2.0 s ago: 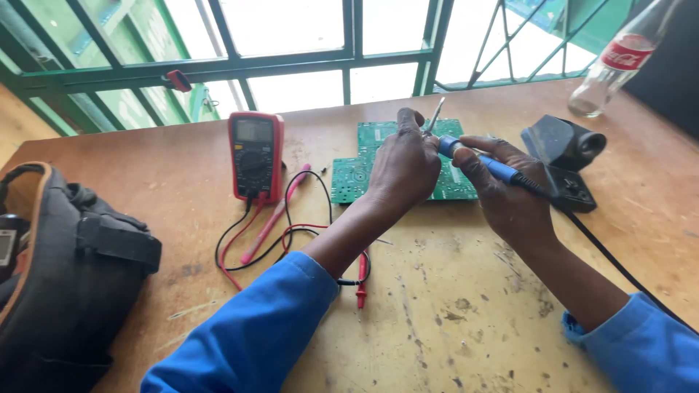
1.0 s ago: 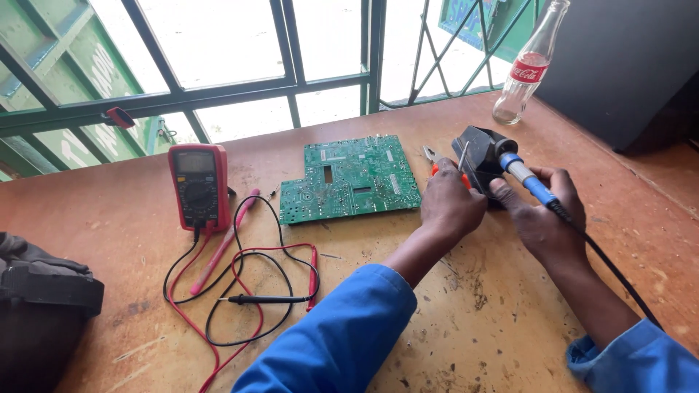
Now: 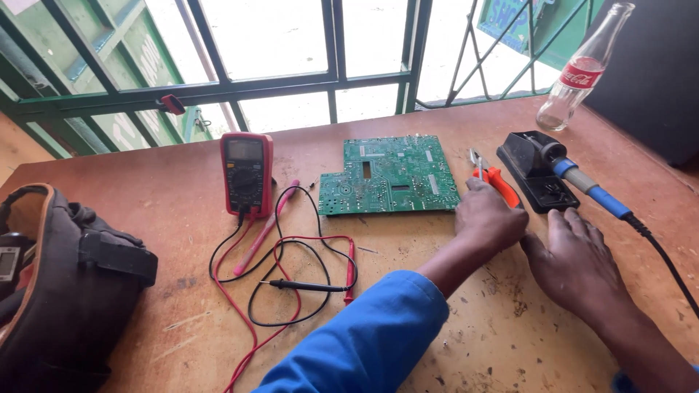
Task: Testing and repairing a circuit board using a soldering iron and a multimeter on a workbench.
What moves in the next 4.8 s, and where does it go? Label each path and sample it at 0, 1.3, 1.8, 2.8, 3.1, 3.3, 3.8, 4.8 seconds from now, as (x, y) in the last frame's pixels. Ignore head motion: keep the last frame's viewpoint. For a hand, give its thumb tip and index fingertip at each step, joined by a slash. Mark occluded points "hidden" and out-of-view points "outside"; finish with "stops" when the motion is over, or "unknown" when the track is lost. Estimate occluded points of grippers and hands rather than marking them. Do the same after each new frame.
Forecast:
clear-handled tester screwdriver: (481, 174) (374, 286) stops
red multimeter probe: (351, 273) (351, 273) (351, 273) (351, 273) (351, 273) (351, 273) (337, 298) (336, 254)
black multimeter probe: (305, 286) (305, 286) (305, 286) (305, 286) (300, 272) (303, 254) (325, 287) (322, 220)
left hand: (517, 214)/(475, 186) (320, 185)/(324, 181) (318, 181)/(324, 179) (315, 172)/(315, 184) (315, 180)/(322, 186) (316, 180)/(325, 182) (306, 189)/(314, 181) (318, 189)/(320, 182)
right hand: (518, 222)/(546, 221) (346, 213)/(348, 195) (338, 208)/(335, 201) (312, 259)/(315, 245) (320, 275)/(311, 273) (330, 251)/(314, 256) (352, 314)/(341, 309) (349, 253)/(344, 247)

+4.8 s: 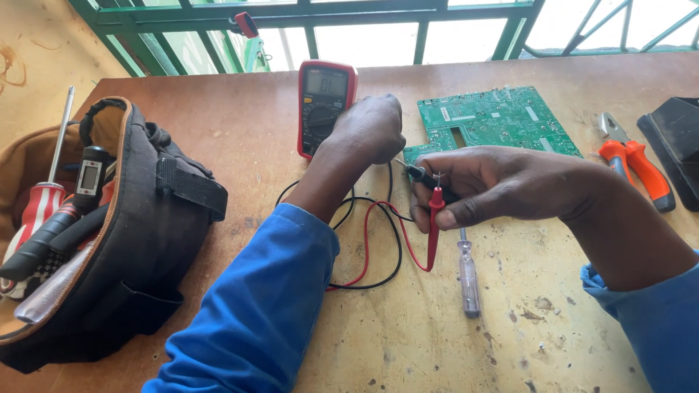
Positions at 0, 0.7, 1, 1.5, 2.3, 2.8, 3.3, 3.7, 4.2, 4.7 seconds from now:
green circuit board: (491, 133) (491, 133) (491, 133) (491, 133) (491, 133) (491, 133) (500, 143) (485, 148) (477, 152) (477, 152)
red multimeter probe: (434, 224) (485, 133) (462, 131) (502, 106) (377, 35) (520, 12) (422, 121) (399, 120) stops
black multimeter probe: (426, 179) (479, 84) (471, 97) (495, 66) (548, 71) (581, 73) (571, 117) (515, 122) (478, 128) (476, 132)
left hand: (390, 139)/(393, 131) (391, 166)/(390, 155) (408, 158)/(390, 127) (497, 150)/(511, 75) (374, 26)/(395, 42) (546, 12)/(519, 16) (432, 123)/(435, 120) (409, 119)/(413, 130) (414, 121)/(415, 136) (415, 124)/(416, 133)
right hand: (441, 223)/(430, 213) (490, 99)/(465, 97) (468, 105)/(450, 107) (484, 76)/(467, 93) outside (546, 46)/(520, 90) (562, 94)/(535, 90) (492, 118)/(487, 118) (459, 133)/(450, 127) (461, 132)/(450, 130)

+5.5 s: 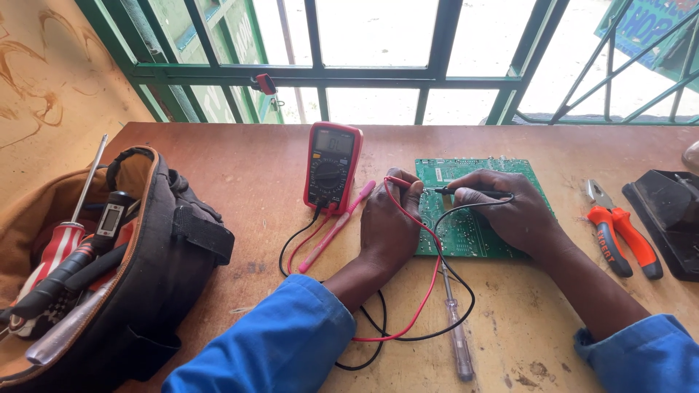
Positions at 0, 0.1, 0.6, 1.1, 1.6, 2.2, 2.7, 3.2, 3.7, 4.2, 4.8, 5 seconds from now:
black multimeter probe: (472, 192) (471, 192) (472, 193) (470, 197) (471, 193) (472, 194) (473, 195) (472, 198) (474, 197) (475, 197) (554, 160) (556, 163)
right hand: (458, 188)/(447, 186) (458, 192)/(449, 190) (457, 189)/(449, 189) (454, 194)/(448, 191) (455, 189)/(446, 188) (457, 188)/(448, 187) (456, 189)/(447, 189) (459, 192)/(449, 190) (460, 190)/(449, 189) (457, 191)/(448, 190) (547, 150)/(542, 161) (550, 150)/(543, 162)

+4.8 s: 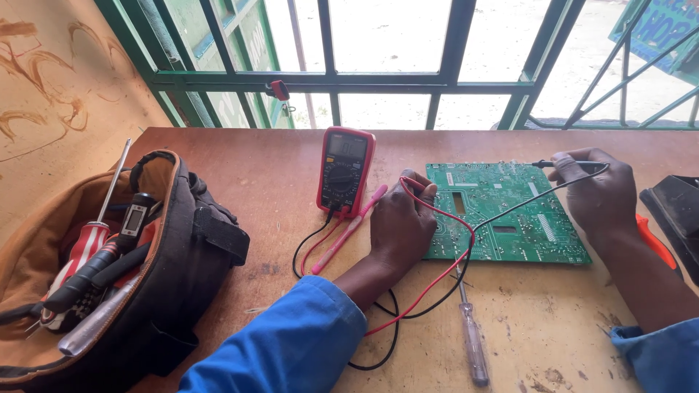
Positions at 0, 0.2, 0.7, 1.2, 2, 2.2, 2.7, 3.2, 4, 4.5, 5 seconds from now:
clear-handled tester screwdriver: (471, 333) (471, 333) (471, 333) (471, 333) (471, 333) (471, 333) (471, 333) (471, 333) (471, 333) (471, 333) (489, 335)
red multimeter probe: (415, 183) (415, 183) (416, 182) (419, 184) (423, 175) (420, 167) (431, 169) (425, 166) (410, 165) (435, 179) (453, 183)
black multimeter probe: (568, 164) (570, 167) (570, 171) (497, 177) (464, 208) (471, 208) (485, 199) (463, 211) (556, 138) (449, 169) (460, 163)
left hand: (430, 189)/(429, 193) (431, 189)/(428, 194) (432, 188)/(429, 194) (434, 187)/(432, 190) (434, 171)/(430, 178) (439, 170)/(437, 180) (433, 175)/(428, 177) (424, 176)/(420, 174) (421, 162)/(416, 176) (458, 170)/(467, 166) (467, 175)/(478, 179)
right hand: (560, 154)/(556, 165) (564, 154)/(557, 165) (560, 159)/(554, 169) (501, 188)/(487, 170) (473, 199)/(454, 207) (453, 216)/(458, 211) (471, 186)/(456, 195) (499, 157)/(471, 165) (569, 116)/(574, 131) (446, 206)/(463, 185) (474, 311)/(481, 286)

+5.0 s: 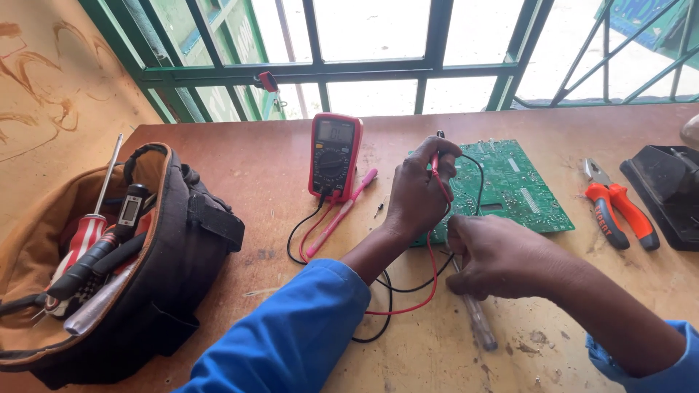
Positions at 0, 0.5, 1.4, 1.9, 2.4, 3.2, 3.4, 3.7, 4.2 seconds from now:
clear-handled tester screwdriver: (473, 306) (496, 240) (572, 197) (621, 212) (633, 229) stops
red multimeter probe: (436, 164) (458, 163) (486, 186) (499, 175) (501, 173) (480, 160) (451, 147) (416, 125) (401, 170)
black multimeter probe: (441, 144) (465, 142) (488, 159) (496, 166) (499, 171) (493, 185) (513, 146) (564, 106) (532, 144)
left hand: (448, 155)/(459, 159) (471, 154)/(483, 156) (498, 183)/(506, 167) (506, 191)/(515, 171) (503, 184)/(513, 168) (493, 164)/(484, 155) (458, 141)/(463, 137) (434, 110)/(443, 108) (425, 161)/(428, 152)
right hand: (459, 285)/(465, 261) (482, 217)/(480, 210) (552, 175)/(561, 157) (604, 198)/(593, 162) (596, 176)/(594, 159) (492, 194)/(477, 174) (511, 165)/(498, 154) (541, 131)/(537, 123) (526, 137)/(510, 130)

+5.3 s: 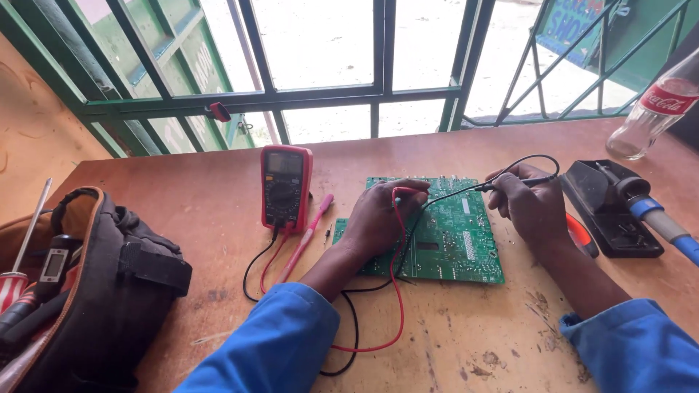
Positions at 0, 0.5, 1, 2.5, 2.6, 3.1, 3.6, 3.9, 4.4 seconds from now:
black multimeter probe: (511, 183) (511, 200) (496, 193) (489, 194) stops
right hand: (502, 181)/(487, 185) (499, 197)/(485, 197) (481, 190)/(470, 191) (475, 189)/(468, 194) stops

